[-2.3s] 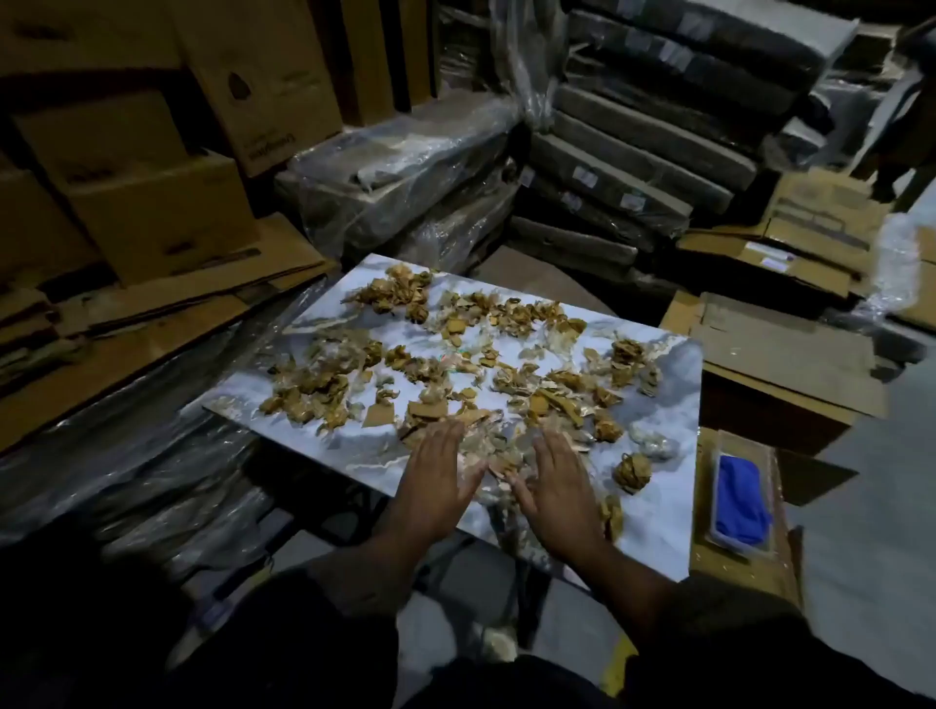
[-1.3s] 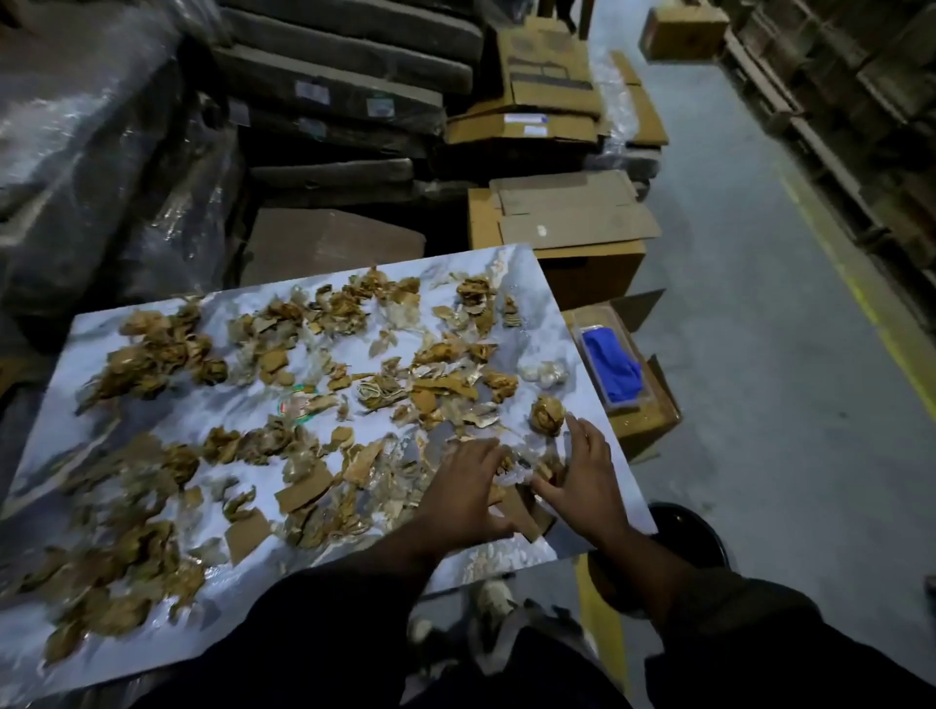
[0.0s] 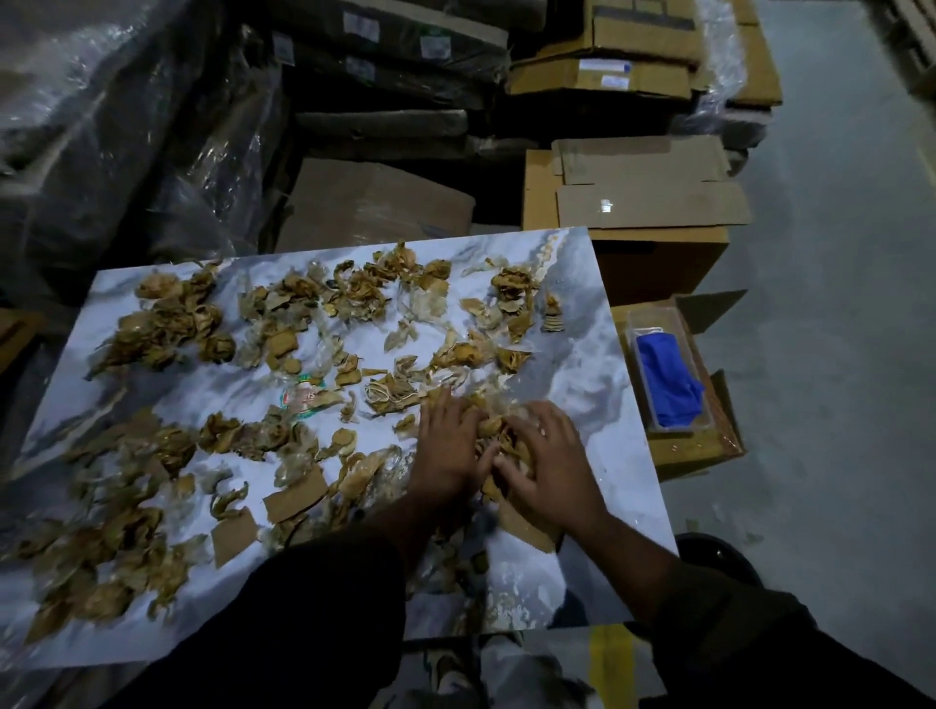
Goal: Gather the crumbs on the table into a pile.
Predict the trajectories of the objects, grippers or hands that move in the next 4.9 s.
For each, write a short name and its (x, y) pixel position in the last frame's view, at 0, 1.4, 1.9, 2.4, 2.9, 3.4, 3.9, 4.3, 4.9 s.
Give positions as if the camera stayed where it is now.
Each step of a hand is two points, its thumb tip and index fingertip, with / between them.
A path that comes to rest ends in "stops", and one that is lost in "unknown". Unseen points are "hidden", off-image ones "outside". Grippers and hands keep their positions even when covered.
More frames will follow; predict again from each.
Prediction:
brown paper and plastic scraps: (497, 443) (403, 399) (336, 395) (341, 400) stops
wad of clear plastic scraps: hidden (427, 547) (427, 547) (427, 547) (424, 517) (442, 502) (416, 489) (409, 474) (383, 441)
left hand: (498, 440)/(481, 412) (367, 366)/(380, 382) (295, 365)/(309, 368) (289, 364)/(297, 356) (359, 476)/(361, 451) (422, 537)/(407, 487) (408, 516)/(384, 472) (403, 494)/(381, 452) (345, 439)/(355, 446)
right hand: (499, 456)/(509, 413) (395, 395)/(387, 370) (312, 404)/(314, 362) (330, 426)/(327, 363) (433, 482)/(451, 463) (424, 526)/(460, 481) (393, 540)/(419, 468) (396, 504)/(399, 438) (369, 443)/(358, 441)

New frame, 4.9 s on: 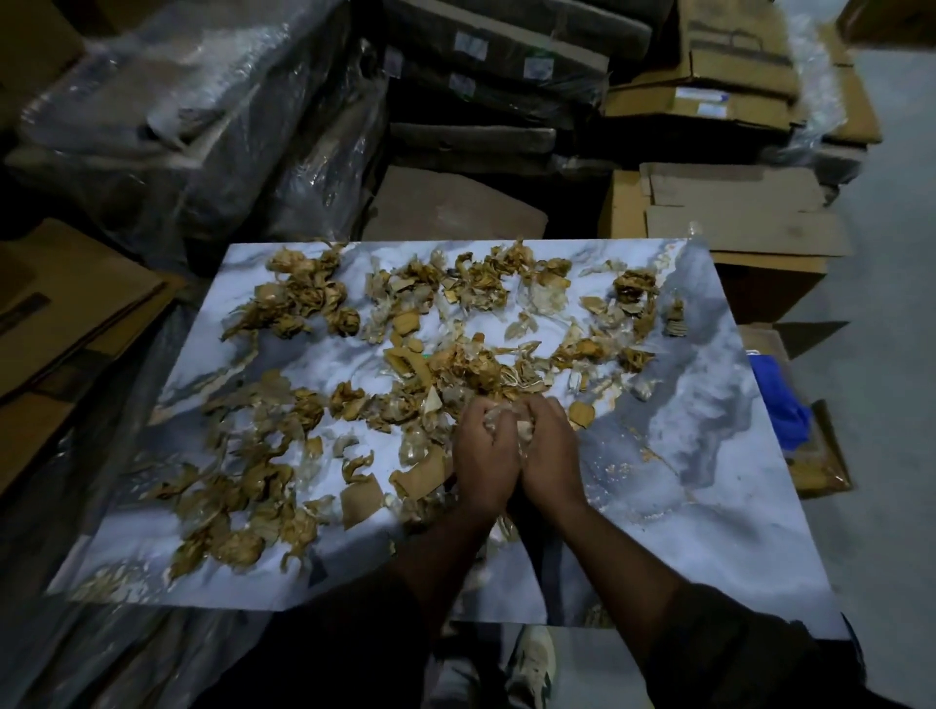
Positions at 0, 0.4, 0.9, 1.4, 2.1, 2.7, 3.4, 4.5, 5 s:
brown paper and plastic scraps: (456, 377) (447, 379) (443, 391) (452, 391) (475, 383) (434, 390) stops
wad of clear plastic scraps: (507, 424) (443, 367) (438, 393) (450, 393) hidden hidden hidden hidden hidden
bunch of crumpled brown scraps: (624, 319) (624, 319) (624, 319) (624, 319) (624, 319) (621, 324) (599, 317) (606, 379) (532, 335)
left hand: (501, 409)/(503, 420) (428, 330)/(426, 342) (421, 370)/(418, 368) (412, 347)/(406, 340) (459, 350)/(465, 335) (584, 311)/(580, 288) (597, 317)/(597, 294) (603, 333)/(607, 344) (510, 293)/(526, 311)
right hand: (513, 419)/(507, 415) (434, 384)/(445, 346) (422, 412)/(436, 360) (449, 418)/(453, 354) (497, 395)/(479, 377) (660, 316)/(670, 303) (603, 301)/(599, 285) (614, 364)/(613, 354) (535, 314)/(536, 321)

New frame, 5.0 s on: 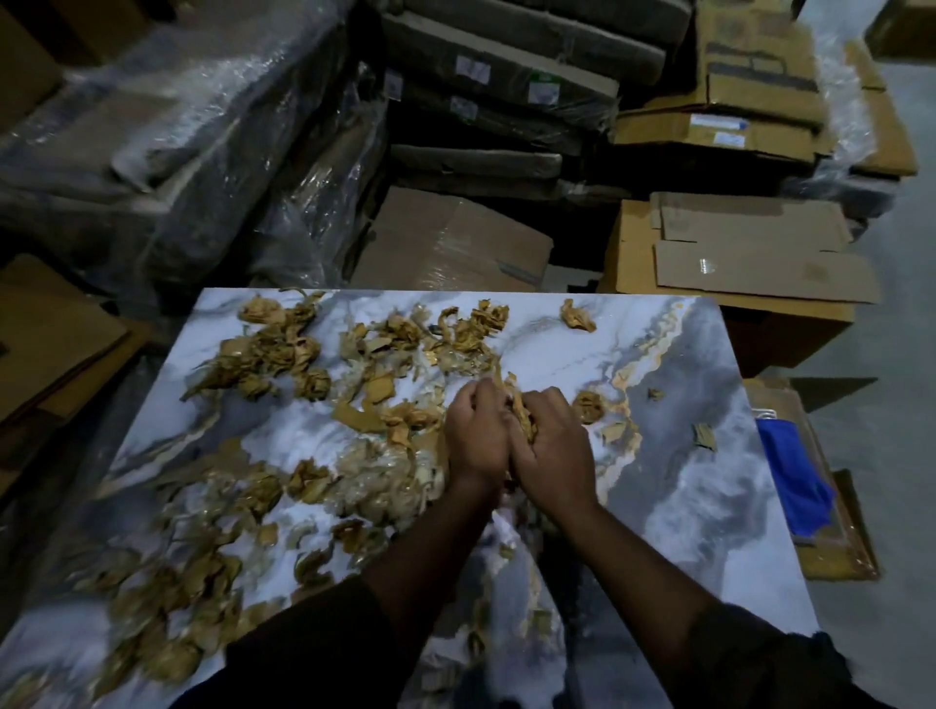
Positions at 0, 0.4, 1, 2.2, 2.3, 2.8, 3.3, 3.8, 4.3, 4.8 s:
brown paper and plastic scraps: (402, 468) (422, 450) (424, 452) (409, 463) stops
bunch of crumpled brown scraps: (515, 414) (416, 446) (412, 443) hidden hidden hidden hidden hidden hidden hidden
small handful of brown scraps: (589, 406) (589, 406) (589, 406) (589, 406) (589, 406) (589, 406) (570, 436) (577, 481) (552, 488) (540, 487)
left hand: (485, 378)/(503, 402) (386, 424)/(401, 436) (387, 416)/(371, 393) (589, 445)/(569, 409) (594, 439)/(576, 403) (557, 387)/(526, 366) (560, 410)/(547, 383) (573, 452)/(576, 441) (559, 481)/(547, 451) (532, 470)/(541, 461)
right hand: (511, 411)/(514, 411) (407, 458)/(416, 440) (415, 460)/(423, 430) (629, 415)/(638, 390) (645, 398)/(662, 378) (590, 324)/(600, 300) (570, 409)/(571, 420) (590, 452)/(575, 430) (532, 518)/(550, 445) (535, 482)/(532, 463)

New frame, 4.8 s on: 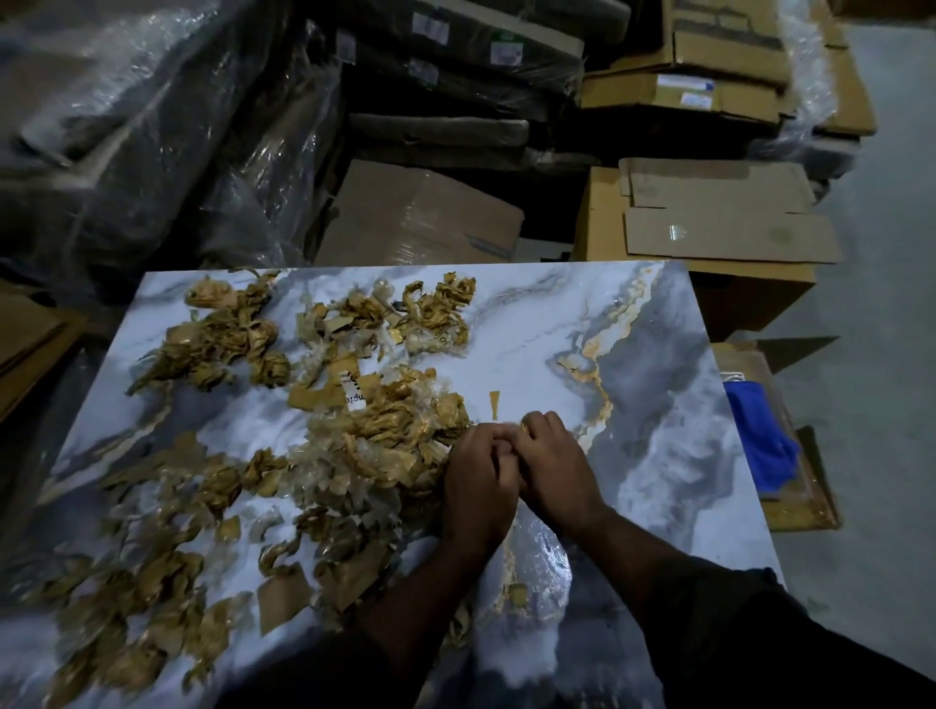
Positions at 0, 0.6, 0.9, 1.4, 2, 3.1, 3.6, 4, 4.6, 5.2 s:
brown paper and plastic scraps: (380, 446) (380, 446) (402, 426) (411, 432) (410, 443) (385, 449) stops
small handful of brown scraps: (512, 460) (444, 404) (376, 406) (383, 432) hidden hidden hidden hidden hidden hidden
bunch of brown and clear tape scraps: (146, 563) (146, 563) (146, 563) (146, 563) (146, 563) (146, 563) (173, 562) (196, 529) (222, 517) (223, 535)
handful of cardboard bits: hidden hidden hidden hidden (329, 608) (300, 628) (319, 599) stops
left hand: (502, 445)/(510, 435) (455, 389)/(444, 392) (361, 395)/(352, 365) (355, 422)/(368, 407) (306, 464)/(295, 438) (268, 615)/(267, 589) (105, 639)/(44, 629) (117, 555)/(82, 535) (154, 499)/(166, 466) (166, 506)/(170, 471)
right hand: (506, 456)/(503, 437) (441, 401)/(449, 408) (363, 420)/(367, 404) (366, 448)/(382, 399) (421, 435)/(435, 408) (293, 660)/(328, 586) (166, 604)/(203, 534) (141, 527)/(176, 486) (167, 507)/(164, 491) (95, 639)/(154, 521)

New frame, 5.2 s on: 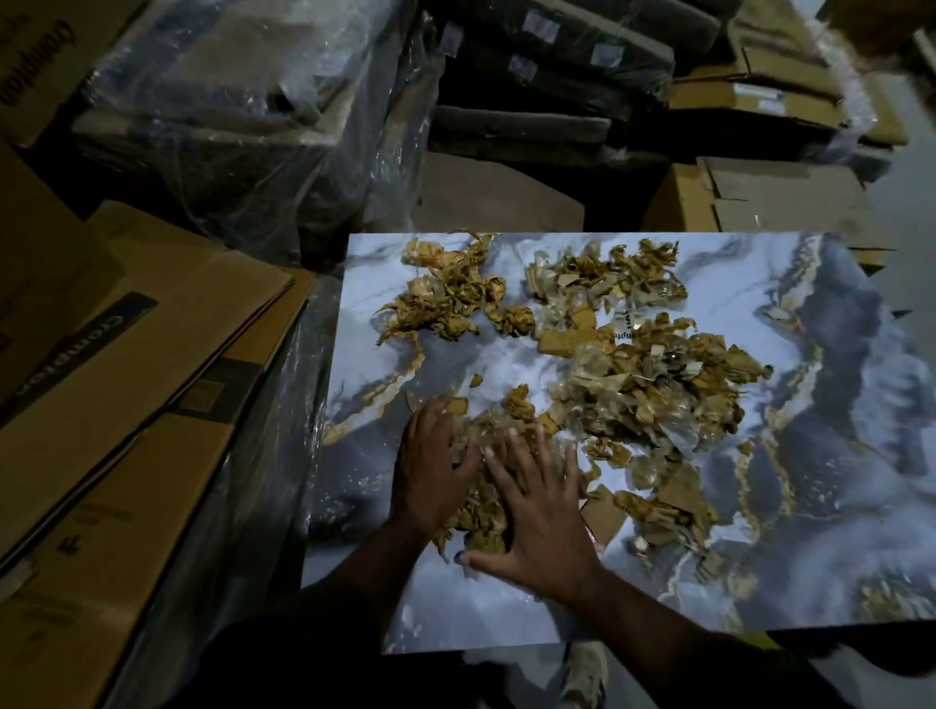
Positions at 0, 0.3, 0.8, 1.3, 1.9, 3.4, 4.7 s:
brown paper and plastic scraps: (651, 387) (651, 387) (651, 387) (651, 387) (642, 375) (645, 374) (673, 385)
bunch of brown and clear tape scraps: (483, 475) (484, 460) (499, 430) (607, 334) (626, 375) (625, 374) hidden
handful of cardboard bits: (658, 515) (658, 515) (658, 515) (658, 515) (658, 515) (658, 515) (637, 497)
left hand: (472, 438)/(459, 409) (478, 452)/(474, 440) (481, 398)/(486, 406) (619, 295)/(613, 303) (634, 338)/(635, 344) (631, 360)/(616, 326) (603, 482)/(618, 477)
right hand: (460, 552)/(487, 445) (461, 496)/(487, 411) (488, 440)/(488, 421) (618, 360)/(618, 306) (632, 389)/(637, 344) (665, 383)/(668, 343) (604, 548)/(638, 480)

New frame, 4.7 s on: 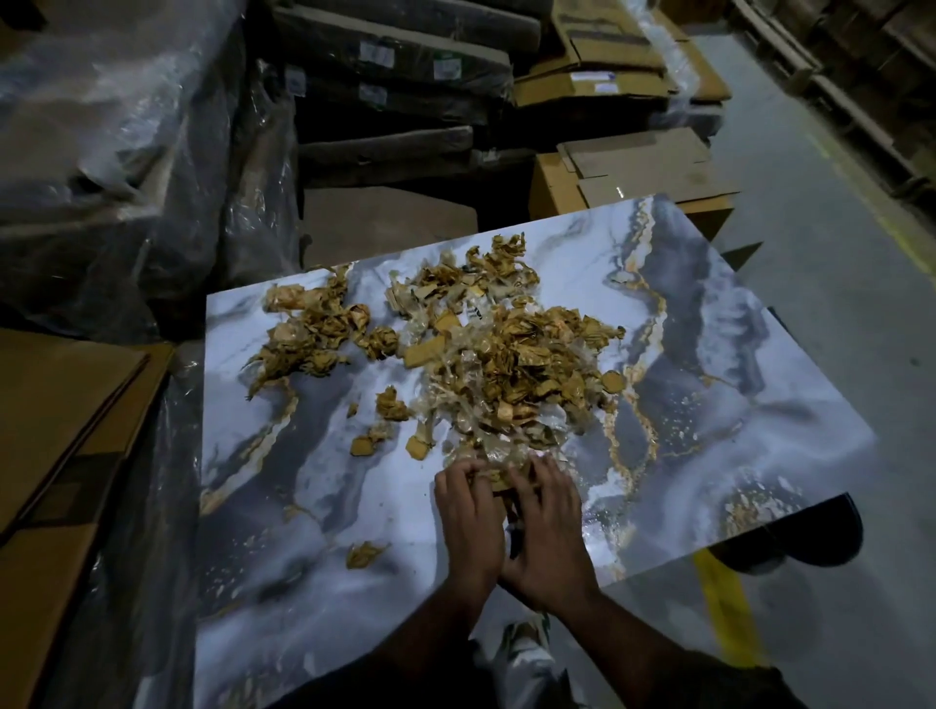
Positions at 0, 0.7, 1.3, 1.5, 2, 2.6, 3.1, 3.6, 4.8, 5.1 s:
brown paper and plastic scraps: (515, 373) (515, 373) (520, 346) (518, 349) (511, 356) (507, 364) (531, 366) stops
clump of twisted brown tape scraps: (310, 333) (310, 333) (310, 333) (310, 333) (310, 333) (310, 333) (310, 333) (317, 323) (336, 385) (346, 414)
handful of cardboard bits: (505, 482) (503, 462) (541, 317) (530, 322) (525, 314) hidden hidden hidden hidden hidden
left hand: (474, 477)/(486, 468) (460, 444)/(482, 444) (505, 310)/(484, 297) (525, 315)/(505, 293) (507, 333)/(498, 314) (480, 326)/(472, 317) (369, 326)/(360, 314) (293, 345)/(279, 328) (314, 370)/(312, 367) (322, 397)/(319, 391)
right hand: (490, 538)/(510, 464) (514, 484)/(523, 473) (539, 328)/(553, 311) (521, 336)/(529, 318) (524, 348)/(525, 326) (531, 323)/(539, 315) (396, 321)/(405, 306) (329, 350)/(340, 319) (327, 368)/(340, 354) (316, 448)/(342, 385)

